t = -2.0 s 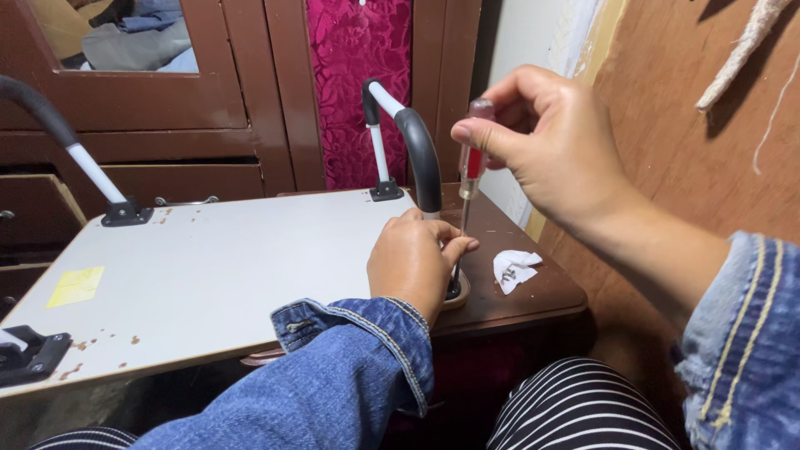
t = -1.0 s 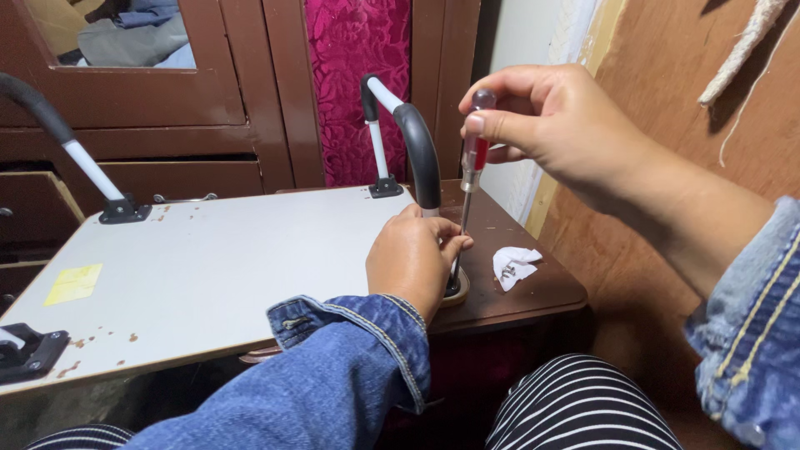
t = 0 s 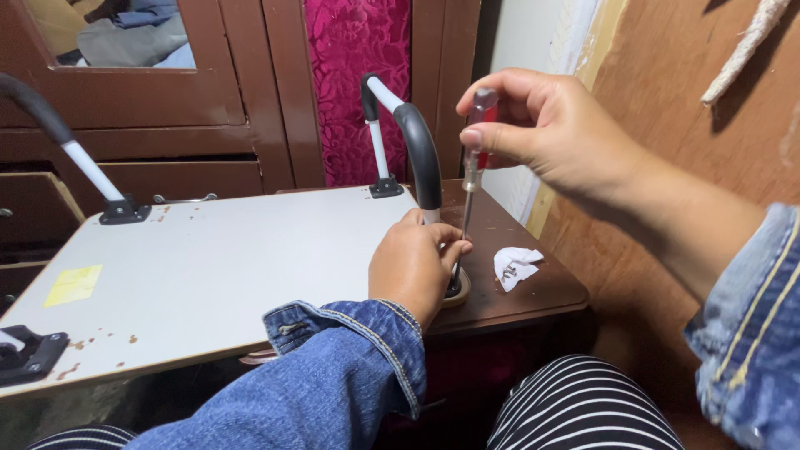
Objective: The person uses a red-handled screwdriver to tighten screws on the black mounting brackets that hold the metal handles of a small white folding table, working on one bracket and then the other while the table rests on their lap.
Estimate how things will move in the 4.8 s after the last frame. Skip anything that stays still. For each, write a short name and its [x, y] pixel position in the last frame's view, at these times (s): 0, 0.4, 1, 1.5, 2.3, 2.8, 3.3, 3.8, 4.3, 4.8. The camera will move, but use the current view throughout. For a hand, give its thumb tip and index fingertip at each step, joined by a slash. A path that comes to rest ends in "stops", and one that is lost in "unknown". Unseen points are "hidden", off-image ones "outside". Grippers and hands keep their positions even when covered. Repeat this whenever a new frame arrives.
right hand: [468, 135]/[463, 114] [465, 147]/[456, 117] [477, 135]/[463, 114] [466, 139]/[468, 108] [480, 131]/[459, 108] [468, 138]/[488, 103] [459, 145]/[430, 107] [470, 143]/[469, 114] [473, 139]/[453, 101] [484, 133]/[462, 90]

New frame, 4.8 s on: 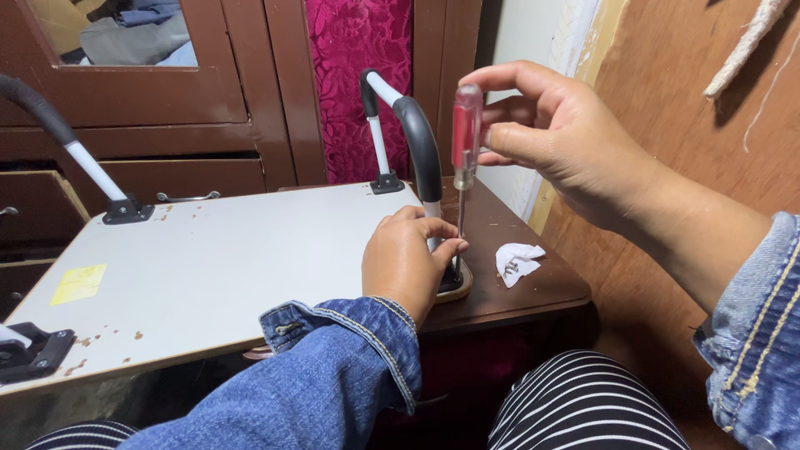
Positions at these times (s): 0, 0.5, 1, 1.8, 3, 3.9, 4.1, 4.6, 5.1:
red-handled screwdriver: [462, 179] [466, 179] [474, 177] [471, 176] [447, 172] [422, 190] [422, 191] [422, 197] [421, 198]
right hand: [488, 131]/[465, 88] [495, 122]/[476, 107] [484, 119]/[468, 102] [476, 125]/[467, 84] [484, 261]/[474, 245] [487, 270]/[486, 266] [512, 253]/[508, 248] [531, 263]/[525, 256] [526, 238]/[518, 230]

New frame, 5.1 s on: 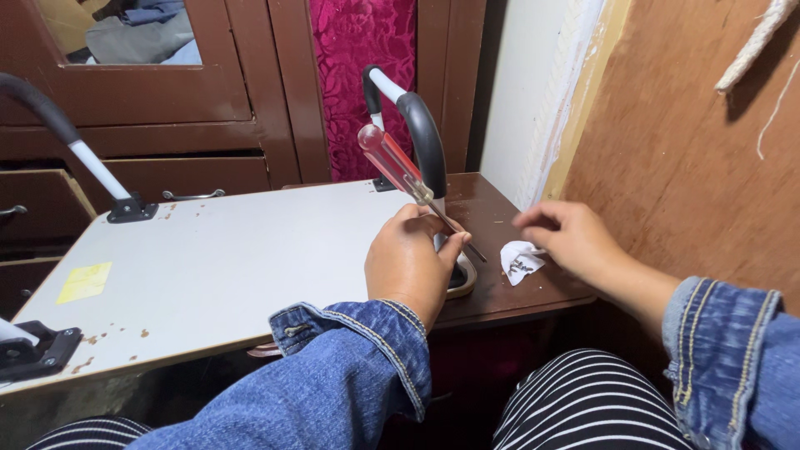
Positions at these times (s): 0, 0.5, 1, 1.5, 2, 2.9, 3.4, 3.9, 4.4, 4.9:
red-handled screwdriver: [422, 195] [422, 197] [415, 203] [417, 203] [444, 187] [474, 179] stops
small white folding table: [238, 267] [233, 270] [217, 285] [212, 292] [215, 292] [226, 286] stops
left hand: [467, 238]/[446, 234] [460, 239]/[436, 219] [458, 242]/[432, 212] [453, 246]/[432, 215] [466, 255]/[458, 243] [426, 280]/[429, 260] [430, 283]/[429, 264] stops
right hand: [528, 235]/[521, 227] [443, 223]/[432, 201] [426, 222]/[423, 206] [413, 222]/[412, 202] [442, 197]/[445, 178] [473, 181]/[472, 163] stops

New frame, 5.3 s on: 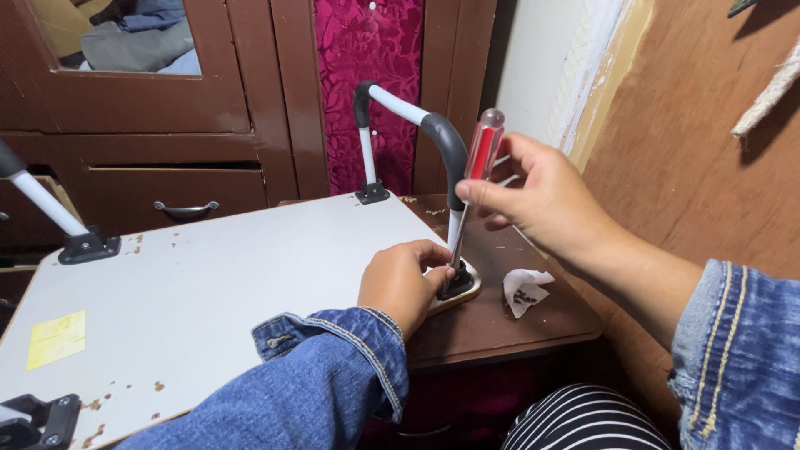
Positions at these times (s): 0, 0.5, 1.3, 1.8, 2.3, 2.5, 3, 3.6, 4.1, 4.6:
red-handled screwdriver: [471, 196] [478, 196] [474, 202] [462, 198] [467, 198] [467, 199] [461, 197] [495, 214] [477, 197] [476, 197]
left hand: [450, 270]/[448, 260] [455, 272]/[449, 264] [463, 256]/[470, 243] [460, 251]/[461, 247] [465, 255]/[462, 252] [468, 256]/[463, 256] [468, 256]/[457, 255] [492, 271]/[479, 269] [469, 255]/[461, 251] [470, 254]/[458, 256]
right hand: [464, 187]/[470, 167] [477, 130]/[490, 138] [482, 141]/[472, 144] [467, 133]/[478, 129] [458, 130]/[487, 134] [464, 136]/[473, 132] [449, 152]/[461, 137] [493, 159]/[485, 145] [463, 135]/[485, 127] [479, 140]/[463, 132]

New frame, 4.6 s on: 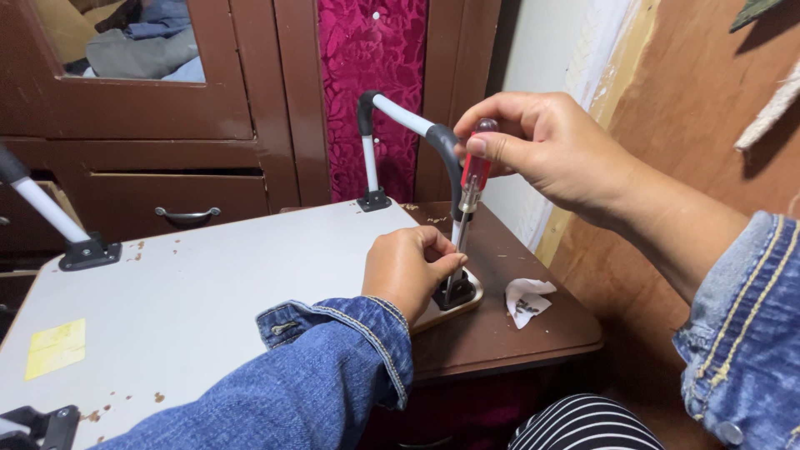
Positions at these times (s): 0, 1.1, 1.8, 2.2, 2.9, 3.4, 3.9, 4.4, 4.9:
red-handled screwdriver: [469, 201] [450, 206] [453, 199] [445, 202] [460, 199] [488, 219] [471, 201] [461, 197] [459, 197]
left hand: [462, 258]/[450, 260] [457, 256]/[456, 244] [459, 255]/[453, 253] [458, 259]/[443, 256] [453, 257]/[452, 250] [479, 273]/[479, 265] [461, 263]/[456, 257] [455, 257]/[445, 254] [455, 261]/[446, 258]
right hand: [472, 145]/[456, 137] [454, 163]/[435, 152] [449, 144]/[439, 137] [439, 152]/[420, 132] [456, 143]/[444, 136] [485, 167]/[464, 145] [460, 150]/[465, 137] [454, 147]/[468, 125] [462, 143]/[448, 130]

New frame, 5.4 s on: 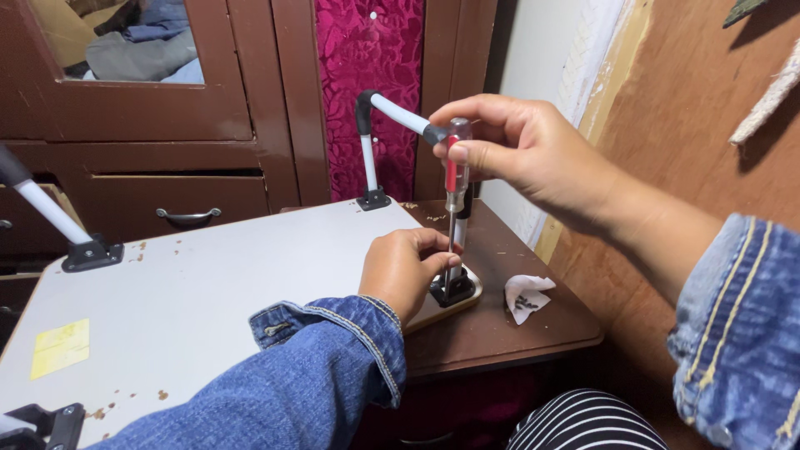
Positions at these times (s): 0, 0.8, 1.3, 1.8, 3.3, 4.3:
right hand: [455, 150]/[432, 125] [443, 148]/[457, 136] [453, 150]/[442, 136] [457, 150]/[436, 134] [456, 146]/[473, 135] [451, 153]/[459, 133]

